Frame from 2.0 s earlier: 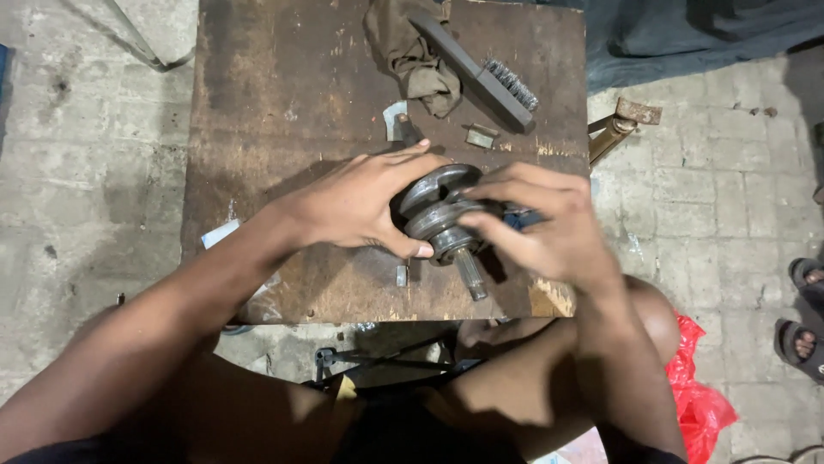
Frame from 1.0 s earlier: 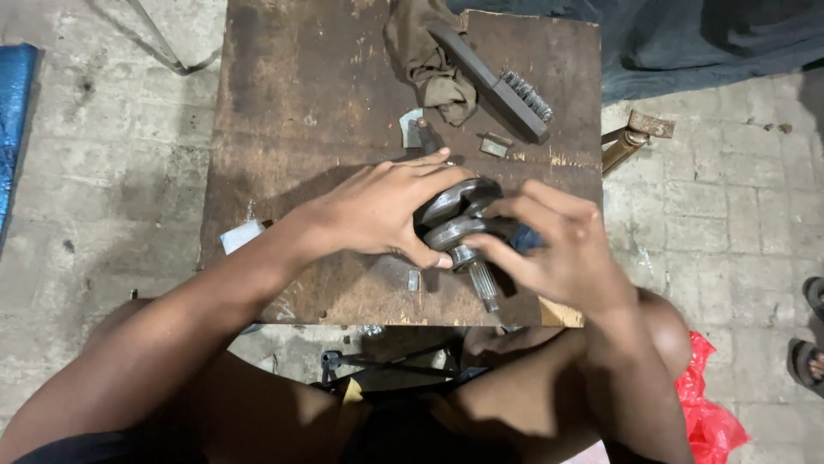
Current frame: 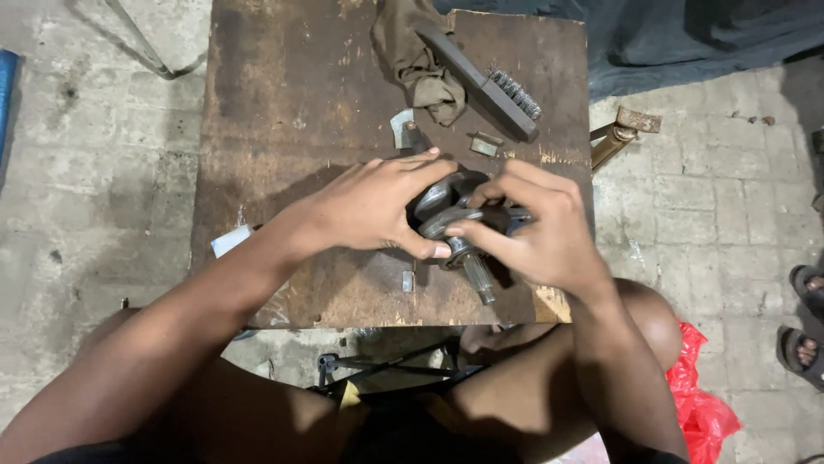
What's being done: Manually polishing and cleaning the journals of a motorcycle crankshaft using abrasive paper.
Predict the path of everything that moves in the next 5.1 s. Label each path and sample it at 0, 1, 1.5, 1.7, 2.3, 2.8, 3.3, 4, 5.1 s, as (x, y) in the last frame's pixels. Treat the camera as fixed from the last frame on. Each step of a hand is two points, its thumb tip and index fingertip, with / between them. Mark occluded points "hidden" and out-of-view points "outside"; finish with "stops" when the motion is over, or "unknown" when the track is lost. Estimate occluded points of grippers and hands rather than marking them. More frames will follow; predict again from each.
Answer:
left hand: (438, 256)/(451, 173) (445, 240)/(437, 178) (444, 242)/(439, 177) (446, 242)/(436, 178) (449, 247)/(437, 180) (433, 273)/(445, 171) (423, 262)/(441, 172) stops
right hand: (457, 230)/(479, 206) (461, 230)/(469, 201) (472, 223)/(488, 177) (460, 229)/(476, 179) (462, 228)/(480, 182) (470, 220)/(490, 184) (474, 221)/(487, 209) (481, 223)/(492, 206) (485, 223)/(495, 209)

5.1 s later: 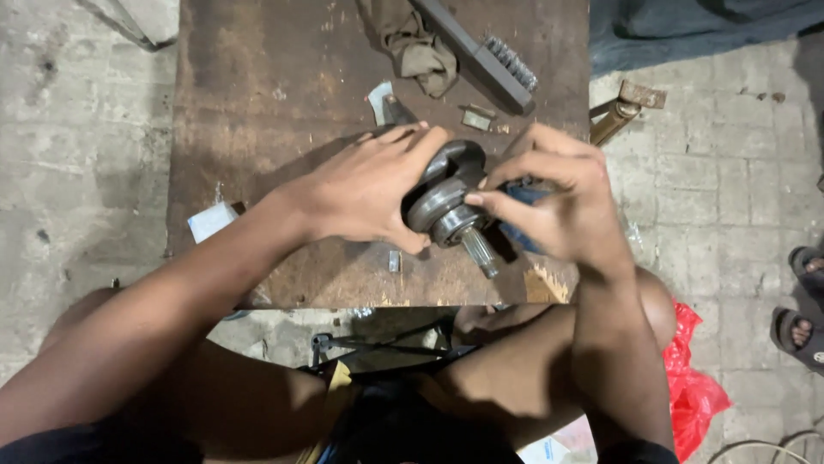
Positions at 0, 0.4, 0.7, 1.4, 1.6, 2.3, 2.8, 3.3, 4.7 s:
small dark strip of abrasive paper: (476, 191) (491, 188) (482, 191) (506, 198) (477, 199) hidden hidden hidden (491, 184)
left hand: (411, 248)/(442, 151) (410, 252)/(439, 150) (416, 253)/(445, 151) (408, 263)/(449, 150) (410, 259)/(448, 154) (418, 257)/(452, 156) (423, 251)/(450, 159) (421, 253)/(451, 160) (429, 249)/(416, 124)
right hand: (477, 205)/(488, 190) (478, 201)/(489, 186) (479, 201)/(486, 182) (508, 204)/(522, 195) (477, 208)/(492, 198) (467, 214)/(473, 202) (476, 209)/(481, 198) (457, 216)/(462, 205) (484, 195)/(509, 161)

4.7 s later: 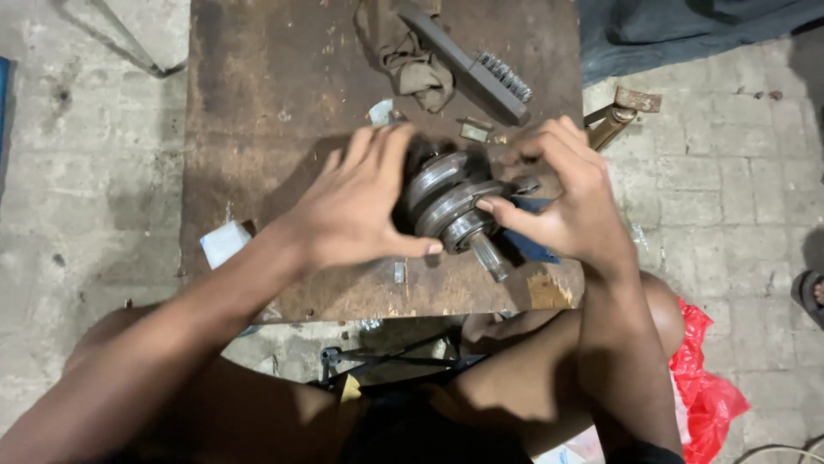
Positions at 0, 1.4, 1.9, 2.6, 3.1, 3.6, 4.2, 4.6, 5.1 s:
steel motorcycle crankshaft: (451, 197) (428, 199) stops
left hand: (432, 258)/(415, 138) (414, 230)/(426, 157) (411, 229)/(420, 158) (410, 229)/(422, 157) (410, 230)/(424, 157) (411, 228)/(422, 158) (404, 229)/(422, 154) (394, 240)/(421, 147) (395, 241)/(418, 158)
right hand: (484, 204)/(506, 171) (447, 211)/(452, 184) (461, 205)/(471, 171) (461, 208)/(473, 180) (434, 211)/(445, 174) (458, 204)/(470, 169) (431, 209)/(442, 168) (443, 207)/(454, 165) (453, 210)/(465, 166)

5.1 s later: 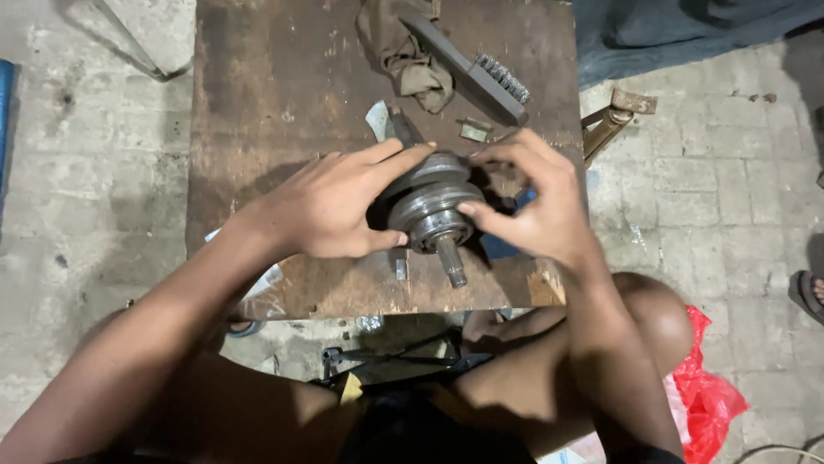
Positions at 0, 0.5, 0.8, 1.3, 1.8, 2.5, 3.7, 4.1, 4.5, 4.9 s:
small dark strip of abrasive paper: hidden hidden hidden (477, 195) (469, 219) (457, 218) (454, 210) stops
left hand: (400, 236)/(424, 153) (399, 230)/(424, 149) (402, 233)/(426, 154) (397, 234)/(424, 152) (388, 229)/(420, 148) (391, 223)/(419, 152) (446, 230)/(436, 201) (434, 212)/(440, 206) (416, 219)/(416, 203) (414, 213)/(431, 194)
right hand: (459, 205)/(472, 161) (441, 202)/(455, 157) (446, 205)/(461, 158) (485, 195)/(490, 189) (478, 220)/(480, 219) (462, 218)/(462, 213) (461, 219)/(467, 201) (461, 221)/(464, 200) (465, 223)/(468, 201) (466, 221)/(474, 202)

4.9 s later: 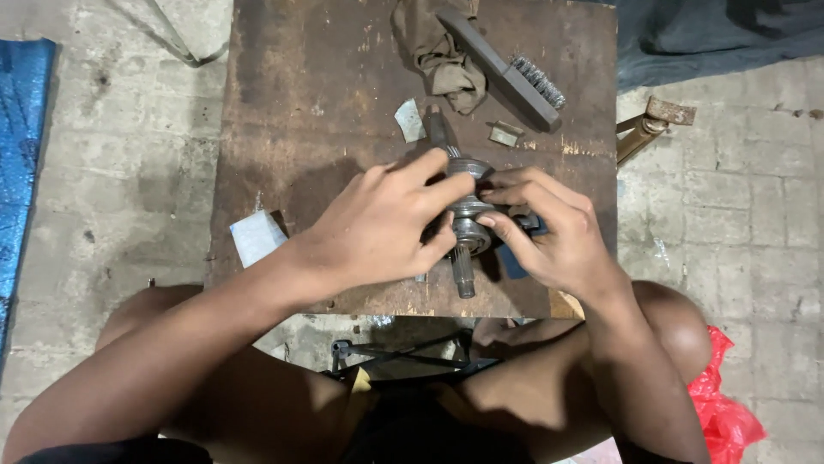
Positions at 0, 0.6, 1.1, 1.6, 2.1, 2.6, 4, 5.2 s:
steel motorcycle crankshaft: (457, 200) (451, 202) (446, 201) (442, 205) (443, 196) stops
small dark strip of abrasive paper: (472, 205) (456, 206) (450, 205) (441, 213) (440, 202) (442, 200) (438, 198) (444, 202)
left hand: (437, 210)/(456, 192) (416, 227)/(423, 220) (417, 198)/(415, 193) (397, 228)/(389, 222) (403, 221)/(390, 221) (414, 211)/(404, 210) (411, 215)/(416, 193) (415, 215)/(436, 191)
right hand: (487, 221)/(497, 202) (478, 223)/(487, 204) (471, 220)/(479, 203) (468, 223)/(473, 215) (466, 203)/(468, 198) stops

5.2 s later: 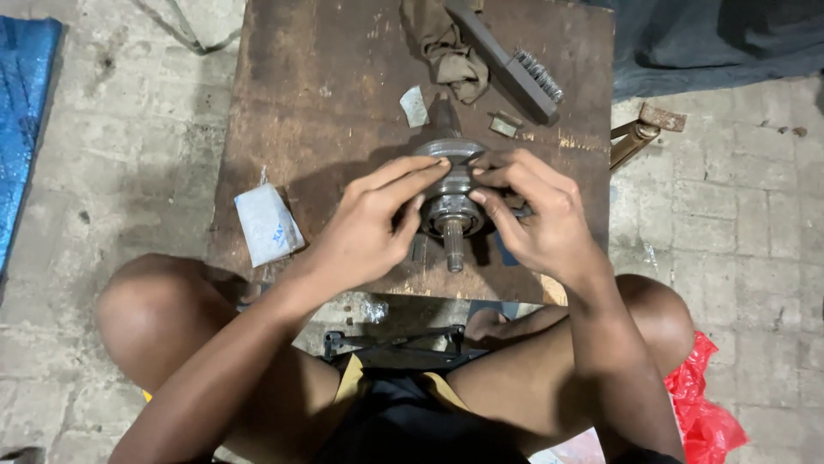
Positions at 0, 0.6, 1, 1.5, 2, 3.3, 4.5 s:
steel motorcycle crankshaft: (449, 178) (450, 177) (446, 181) (444, 179) (443, 178) (436, 193) (442, 179)
small dark strip of abrasive paper: (453, 183) (454, 181) (450, 183) (446, 184) (446, 181) (447, 200) (441, 184)
left hand: (425, 195)/(447, 171) (426, 196)/(440, 173) (421, 196)/(440, 173) (408, 198)/(435, 176) (414, 188)/(437, 171) (391, 173)/(413, 164) (404, 196)/(402, 195)
right hand: (472, 185)/(472, 179) (471, 185)/(473, 181) (468, 188)/(471, 182) (467, 189)/(469, 185) (466, 188)/(471, 184) (458, 205)/(461, 200) (464, 189)/(463, 179)

